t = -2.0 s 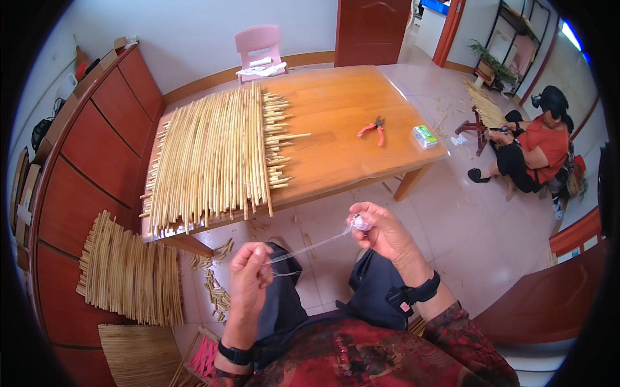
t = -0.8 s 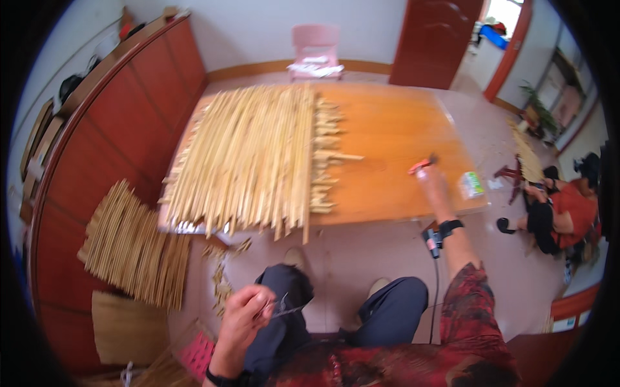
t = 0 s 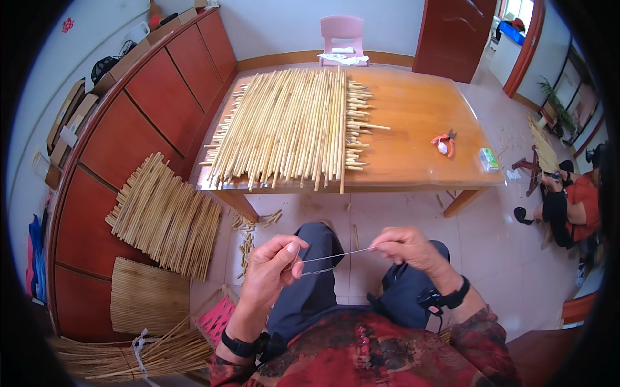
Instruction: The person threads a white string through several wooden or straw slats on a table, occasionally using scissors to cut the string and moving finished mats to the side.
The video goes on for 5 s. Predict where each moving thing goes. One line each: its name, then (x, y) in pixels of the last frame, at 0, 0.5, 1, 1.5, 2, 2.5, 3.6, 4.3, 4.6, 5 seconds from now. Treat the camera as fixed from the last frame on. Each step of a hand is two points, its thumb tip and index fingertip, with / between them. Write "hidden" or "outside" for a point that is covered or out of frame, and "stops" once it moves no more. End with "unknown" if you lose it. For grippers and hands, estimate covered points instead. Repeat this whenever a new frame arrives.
length of white string: (331, 256) (312, 273) (331, 262) (323, 265) (333, 256) (354, 252) (334, 265) (354, 244) (358, 252) (388, 246)
left hand: (294, 242)/(304, 244) (288, 251)/(296, 253) (307, 250)/(316, 254) (307, 245)/(315, 249) (297, 241)/(306, 245) (298, 243)/(305, 248) (293, 226)/(301, 228) (333, 246)/(340, 240) (354, 233)/(366, 220) (381, 245)/(386, 250)
right hand: (388, 249)/(380, 250) (405, 245)/(402, 245) (358, 270)/(347, 264) (411, 239)/(401, 231) (377, 256)/(369, 258) (408, 241)/(406, 241) (392, 257)/(394, 257) (375, 246)/(376, 242) (379, 249)/(379, 244) (397, 248)/(401, 243)

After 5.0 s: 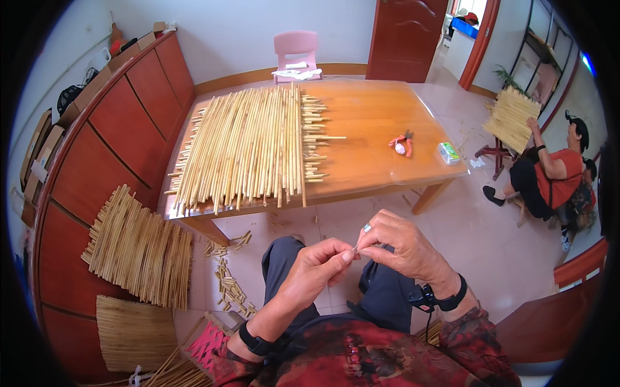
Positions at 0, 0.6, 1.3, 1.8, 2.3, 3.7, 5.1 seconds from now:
length of white string: (356, 252) (353, 243) (354, 250) (354, 251) (352, 251) (376, 241) (351, 263)
left hand: (348, 252)/(354, 256) (343, 252)/(345, 252) (344, 256)/(349, 256) (340, 255)/(344, 256) (337, 254)/(341, 254) (326, 265)/(330, 269) (230, 302)/(232, 305)
right hand: (364, 253)/(367, 247) (370, 252)/(370, 243) (366, 240)/(363, 241) (377, 234)/(369, 225) (363, 255)/(353, 242) (430, 199)/(428, 204) (499, 187)/(495, 185)

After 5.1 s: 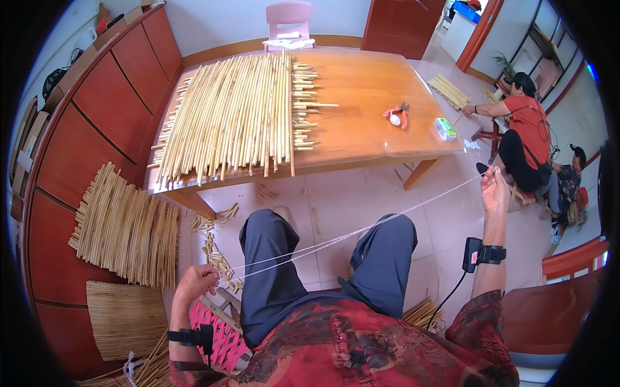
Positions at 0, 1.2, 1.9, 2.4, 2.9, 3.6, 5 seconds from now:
length of white string: (344, 237) (357, 241) (350, 250) (348, 251) (342, 259) (339, 261) (382, 243)
left hand: (217, 279)/(220, 282) (221, 255)/(225, 256) (207, 251)/(211, 253) (220, 254)/(220, 246) (211, 258)/(212, 259) (199, 257)/(204, 260) (289, 218)/(295, 213)
right hand: (498, 169)/(494, 167) (519, 199)/(517, 198) (515, 204)/(514, 204) (510, 206)/(509, 205) (515, 210)/(514, 210) (514, 212)/(512, 211) (483, 183)/(477, 186)

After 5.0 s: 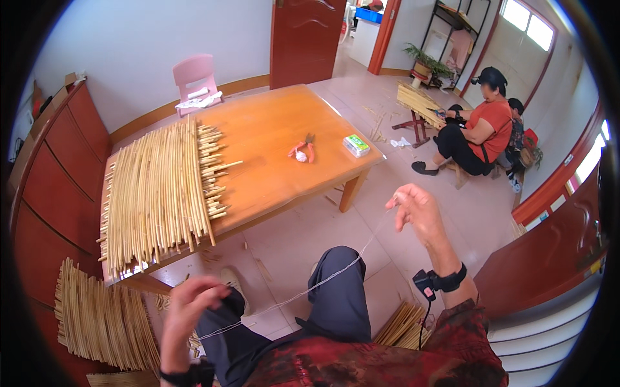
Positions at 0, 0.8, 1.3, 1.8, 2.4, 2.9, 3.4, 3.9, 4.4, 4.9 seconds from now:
length of white string: (315, 286) (298, 290) (296, 291) (289, 298) (310, 267) (289, 294) (242, 318) (263, 313) (248, 298) (235, 298)
left hand: (214, 291)/(220, 285) (295, 260)/(300, 258) (288, 266)/(290, 267) (290, 270)/(296, 273) (218, 306)/(222, 311) (226, 305)/(230, 310) (194, 305)/(202, 301) (212, 333)/(209, 326) (254, 318)/(256, 305) (207, 323)/(225, 318)
right hand: (404, 191)/(399, 196) (309, 248)/(308, 252) (309, 257)/(300, 250) (323, 237)/(317, 238) (453, 186)/(450, 181) (414, 200)/(409, 194) (266, 304)/(267, 307) (270, 304)/(267, 304) (242, 282)/(238, 278) (262, 259)/(261, 256)

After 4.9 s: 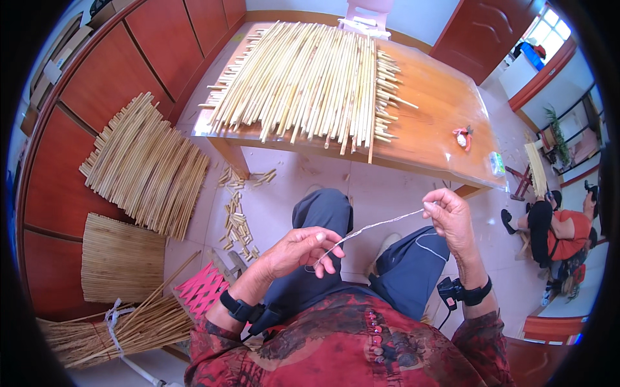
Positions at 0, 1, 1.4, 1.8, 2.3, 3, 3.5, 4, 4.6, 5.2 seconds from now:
length of white string: (373, 225) (331, 230) (335, 255) (376, 252) (346, 255) (358, 252) (360, 247) (360, 243) (351, 245) (345, 245)
left hand: (322, 234)/(338, 238) (267, 233)/(269, 231) (271, 242)/(273, 233) (369, 261)/(373, 249) (294, 248)/(295, 244) (317, 260)/(315, 255) (319, 257)/(318, 252) (312, 259)/(315, 254) (307, 257)/(309, 256) (297, 239)/(299, 234)
right hand: (426, 206)/(424, 202) (390, 226)/(386, 221) (378, 249)/(376, 245) (381, 252)/(379, 246) (396, 253)/(392, 249) (399, 248)/(396, 244) (399, 243)/(396, 239) (401, 237)/(399, 233) (393, 241)/(391, 236) (392, 247)/(390, 242)

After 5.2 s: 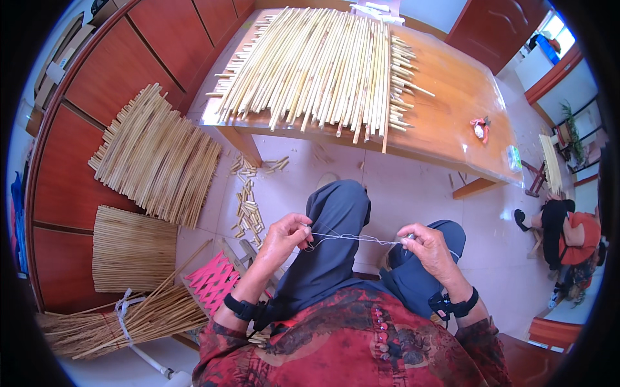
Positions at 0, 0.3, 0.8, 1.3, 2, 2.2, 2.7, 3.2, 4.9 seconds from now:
length of white string: (356, 238) (356, 232) (358, 224) (329, 211) (342, 243) (343, 241) (390, 238) (379, 261) (413, 268)
left hand: (308, 231)/(310, 226) (306, 230)/(304, 227) (287, 226)/(289, 223) (238, 199)/(238, 193) (283, 244)/(284, 245) (276, 240)/(275, 242) (384, 244)/(385, 234) (343, 258)/(349, 250) (385, 279)/(389, 278)
right hand: (405, 241)/(403, 236) (408, 229)/(405, 226) (423, 219)/(419, 214) (402, 213)/(399, 208) (401, 237)/(399, 232) (400, 238)/(398, 232) (396, 236)/(395, 229) (405, 268)/(401, 264) (395, 257)/(393, 246)

